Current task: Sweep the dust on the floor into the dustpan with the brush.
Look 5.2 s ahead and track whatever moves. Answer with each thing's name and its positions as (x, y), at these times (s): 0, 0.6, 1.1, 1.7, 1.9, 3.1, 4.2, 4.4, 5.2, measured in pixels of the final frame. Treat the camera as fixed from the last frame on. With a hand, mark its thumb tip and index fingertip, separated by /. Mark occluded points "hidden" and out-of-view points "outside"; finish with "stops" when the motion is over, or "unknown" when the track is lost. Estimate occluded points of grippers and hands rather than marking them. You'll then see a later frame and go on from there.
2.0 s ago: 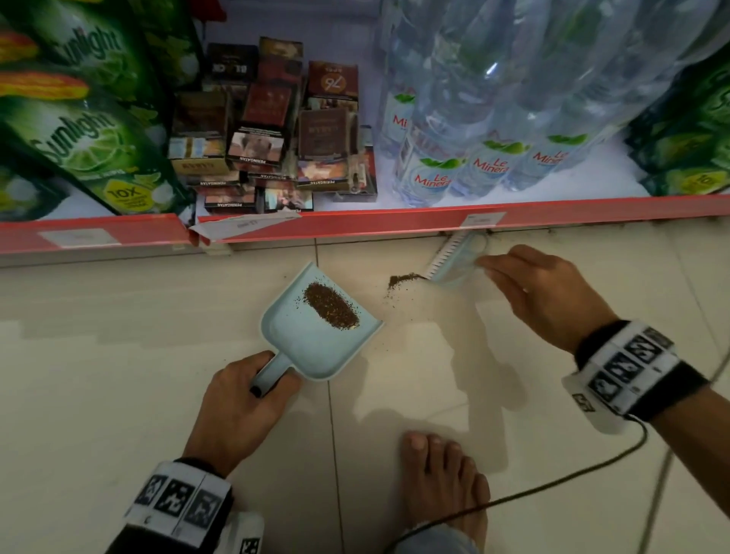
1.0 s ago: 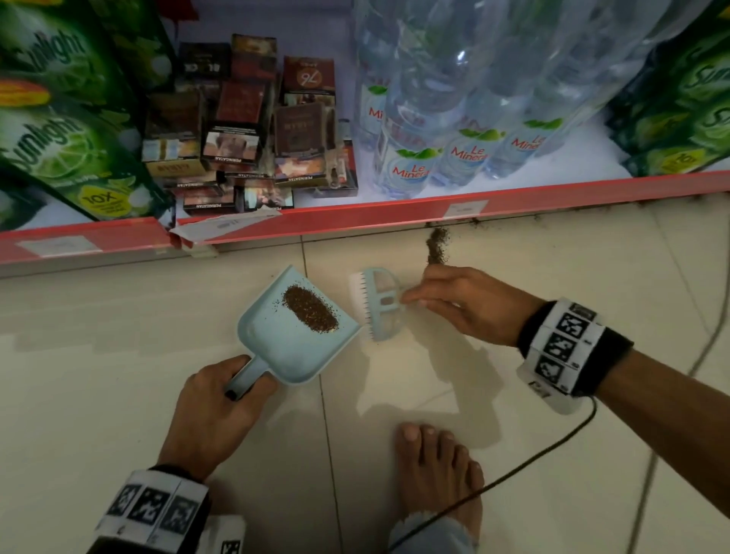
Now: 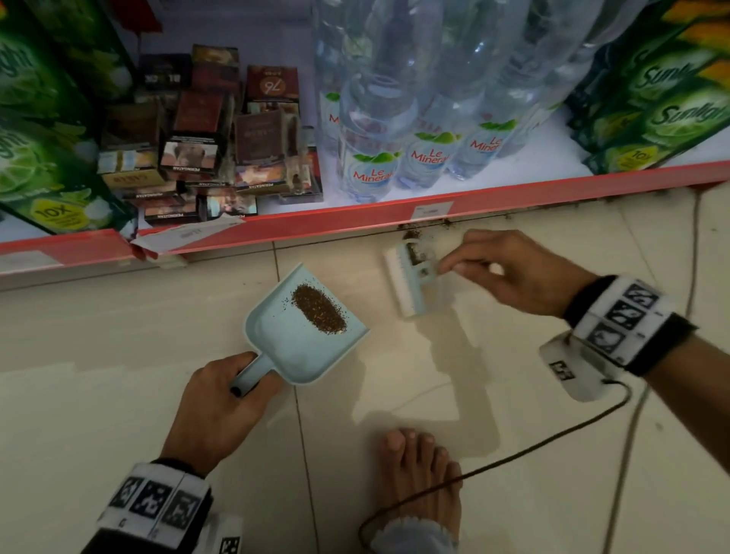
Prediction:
left hand: (280, 374)/(255, 397) (306, 363)/(286, 384) (330, 368)/(308, 386) (363, 336)/(337, 353) (368, 331)/(344, 344) (525, 300)/(480, 313) (606, 262)/(571, 267) (610, 259)/(574, 266) (609, 265)/(573, 272)
right hand: (454, 266)/(437, 271) (470, 249)/(452, 233) (511, 263)/(492, 251) (508, 250)/(505, 245) (462, 236)/(466, 225) (604, 228)/(605, 233) (702, 198)/(695, 201) (665, 201)/(655, 210) (713, 207)/(707, 214)

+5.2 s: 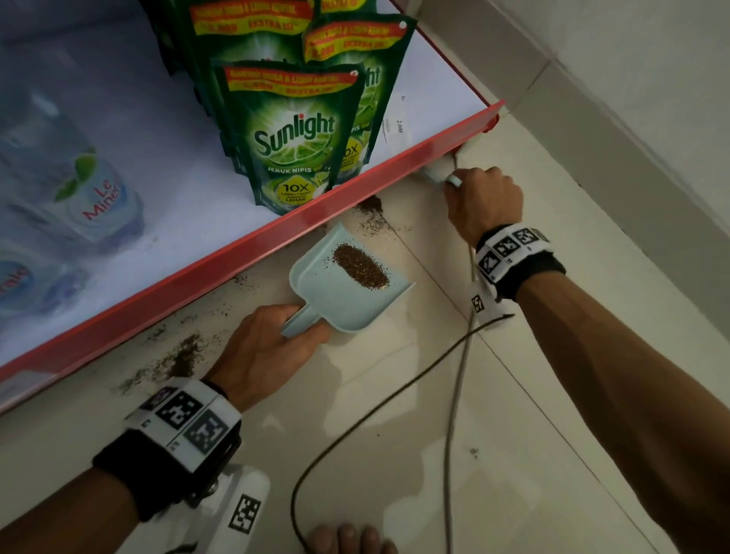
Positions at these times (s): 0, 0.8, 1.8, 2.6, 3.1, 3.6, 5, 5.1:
left hand: (329, 329)/(299, 348) (319, 326)/(289, 345) (306, 356)/(276, 377) (281, 370)/(252, 388) (275, 366)/(262, 382) (243, 378)/(244, 391) (249, 384)/(245, 401) (242, 380)/(238, 401)
right hand: (450, 183)/(454, 188) (399, 182)/(396, 185) (435, 196)/(426, 191) (384, 272)/(368, 265) (389, 205)/(373, 197) (398, 218)/(378, 203) (349, 286)/(339, 278) (367, 277)/(351, 263)

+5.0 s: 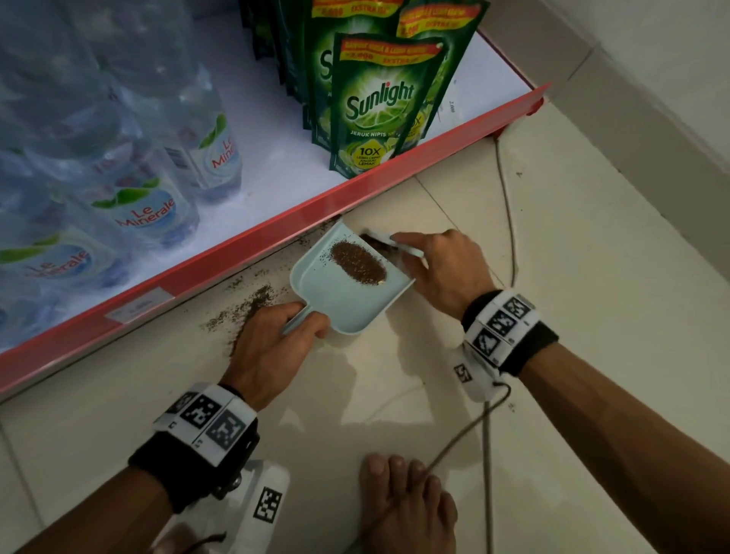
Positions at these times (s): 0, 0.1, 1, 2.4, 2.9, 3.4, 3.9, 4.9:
left hand: (324, 317)/(314, 338) (316, 315)/(308, 338) (292, 341)/(291, 364) (222, 397)/(208, 426) (219, 398)/(206, 424) (193, 421)/(180, 450) (178, 441)/(166, 472) (230, 413)/(219, 438)
right hand: (406, 244)/(394, 240) (421, 237)/(405, 226) (448, 221)/(435, 211) (367, 231)/(340, 214) (396, 214)/(380, 194) (344, 254)/(318, 236) (285, 295)/(251, 281) (408, 261)/(404, 257)

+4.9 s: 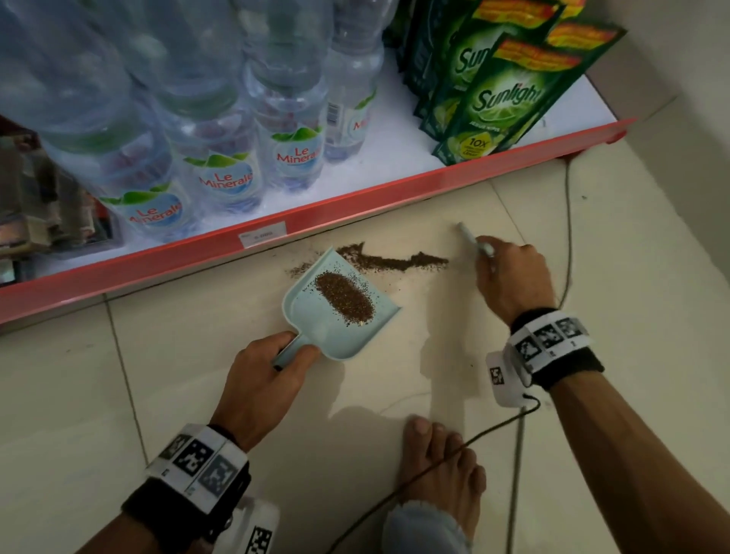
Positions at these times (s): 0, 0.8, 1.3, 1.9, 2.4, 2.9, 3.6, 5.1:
left hand: (315, 345)/(297, 366) (282, 347)/(266, 371) (246, 359)/(231, 387) (247, 379)/(228, 403) (226, 383)/(212, 402) (213, 398)/(199, 420) (216, 393)/(202, 414) (237, 374)/(223, 396)
right hand: (483, 250)/(476, 247) (395, 273)/(380, 267) (364, 244)/(340, 228) (338, 253)/(316, 242) (354, 234)/(339, 230) (333, 246)/(299, 230) (341, 269)/(312, 261) (377, 263)/(351, 254)

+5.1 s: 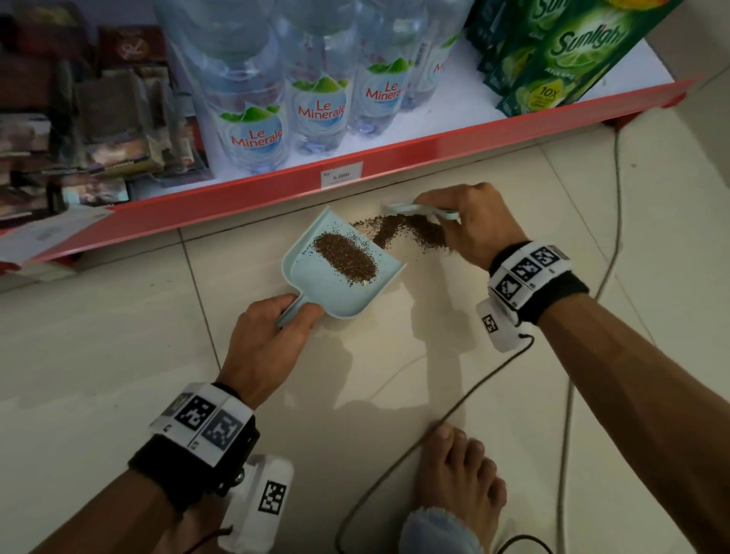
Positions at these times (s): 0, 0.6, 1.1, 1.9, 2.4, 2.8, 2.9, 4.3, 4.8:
left hand: (317, 305)/(298, 329) (307, 309)/(290, 331) (301, 310)/(284, 332) (293, 309)/(275, 333) (282, 320)/(265, 343) (290, 318)/(272, 342) (286, 320)/(268, 344) (288, 334)/(270, 356) (277, 340)/(259, 363)
right hand: (442, 212)/(415, 203) (451, 194)/(418, 178) (426, 215)/(402, 198) (447, 196)/(421, 175) (389, 218)/(367, 212) (399, 219)/(372, 210) (406, 225)/(381, 221) (376, 226)/(337, 208) (378, 233)/(337, 211)

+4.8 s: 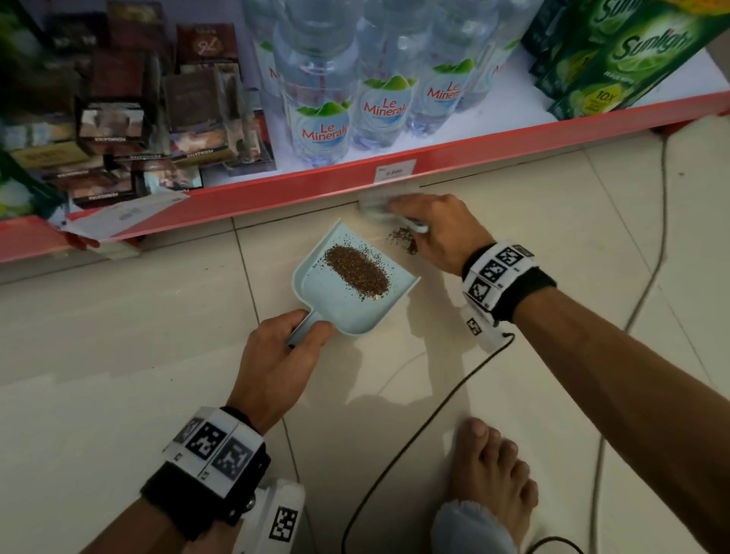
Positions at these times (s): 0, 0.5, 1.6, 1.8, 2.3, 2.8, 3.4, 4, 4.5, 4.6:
left hand: (329, 326)/(308, 348) (314, 338)/(293, 360) (324, 325)/(304, 348) (325, 324)/(304, 346) (345, 317)/(324, 341) (357, 335)/(333, 358) (339, 339)/(317, 363) (333, 342)/(314, 369) (312, 371)/(292, 394) (306, 374)/(286, 401)
right hand: (422, 230)/(384, 207) (384, 221)/(337, 199) (428, 222)/(392, 206) (462, 236)/(440, 224) (508, 245)/(486, 227) (479, 260)/(461, 249) (461, 252)/(443, 251) (440, 254)/(421, 258) (420, 257)/(396, 249) (453, 263)/(433, 258)

